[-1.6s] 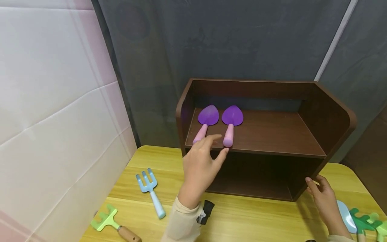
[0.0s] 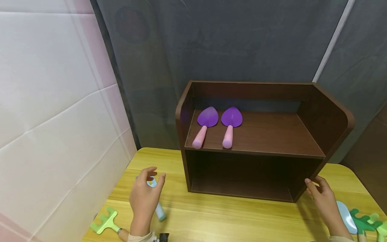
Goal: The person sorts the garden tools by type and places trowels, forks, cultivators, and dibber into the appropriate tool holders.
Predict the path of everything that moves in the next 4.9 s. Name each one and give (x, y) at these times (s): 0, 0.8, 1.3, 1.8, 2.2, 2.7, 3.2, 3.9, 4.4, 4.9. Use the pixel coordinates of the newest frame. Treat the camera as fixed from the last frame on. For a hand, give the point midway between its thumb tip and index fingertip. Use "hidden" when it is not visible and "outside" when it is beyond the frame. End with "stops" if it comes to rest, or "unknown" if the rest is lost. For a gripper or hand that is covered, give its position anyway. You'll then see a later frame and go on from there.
light blue garden fork: (152, 192) (152, 192) (152, 192) (152, 192) (151, 193) (151, 192) (148, 191) (147, 190) (149, 189) (147, 183)
left hand: (153, 171) (149, 194) (149, 195) (149, 198) (148, 198) (145, 198) (141, 198) (136, 198) (136, 196) (134, 191)

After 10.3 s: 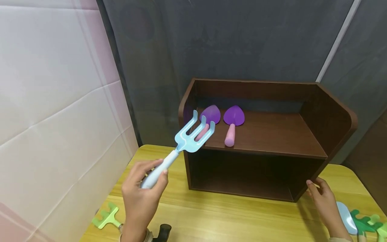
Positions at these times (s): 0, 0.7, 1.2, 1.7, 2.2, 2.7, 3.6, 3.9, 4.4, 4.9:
light blue garden fork: (177, 151) (179, 170) (179, 178) (180, 183) (184, 184) (189, 183) (197, 180) (199, 180) (201, 180) (202, 179)
left hand: (157, 167) (159, 185) (158, 192) (161, 196) (166, 195) (172, 194) (183, 189) (184, 188) (187, 187) (190, 187)

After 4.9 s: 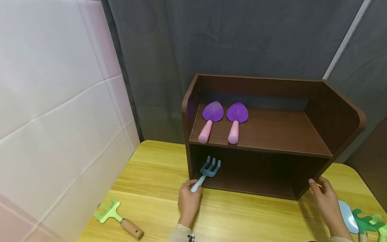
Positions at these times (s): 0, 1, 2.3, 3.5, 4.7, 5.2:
light blue garden fork: (204, 176) (204, 179) (204, 178) (210, 169) stops
left hand: (191, 183) (191, 189) (187, 199) (198, 190) (197, 187) (180, 188)

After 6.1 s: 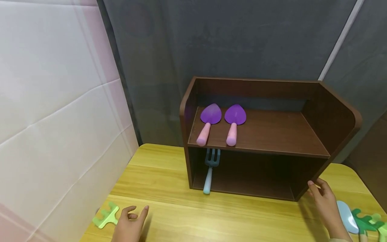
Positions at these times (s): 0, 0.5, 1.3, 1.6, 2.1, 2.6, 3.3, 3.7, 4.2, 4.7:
light green rake with wooden handle: (116, 222) (116, 222) (119, 224) (121, 222) (122, 222) (123, 221) (130, 214) (135, 209) (143, 204) (155, 199)
left hand: (133, 206) (122, 216) (117, 225) (117, 227) (116, 227) (113, 225) (119, 216) (124, 211) (133, 205) (145, 200)

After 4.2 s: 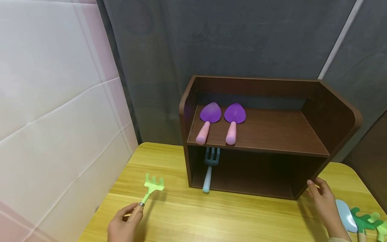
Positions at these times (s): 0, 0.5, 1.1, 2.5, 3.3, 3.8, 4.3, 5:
light green rake with wooden handle: (143, 202) (154, 198) (167, 195) (197, 196) (218, 194) (222, 192) (223, 191) (225, 189)
left hand: (133, 203) (145, 198) (157, 197) (187, 200) (207, 197) (211, 195) (212, 194) (214, 192)

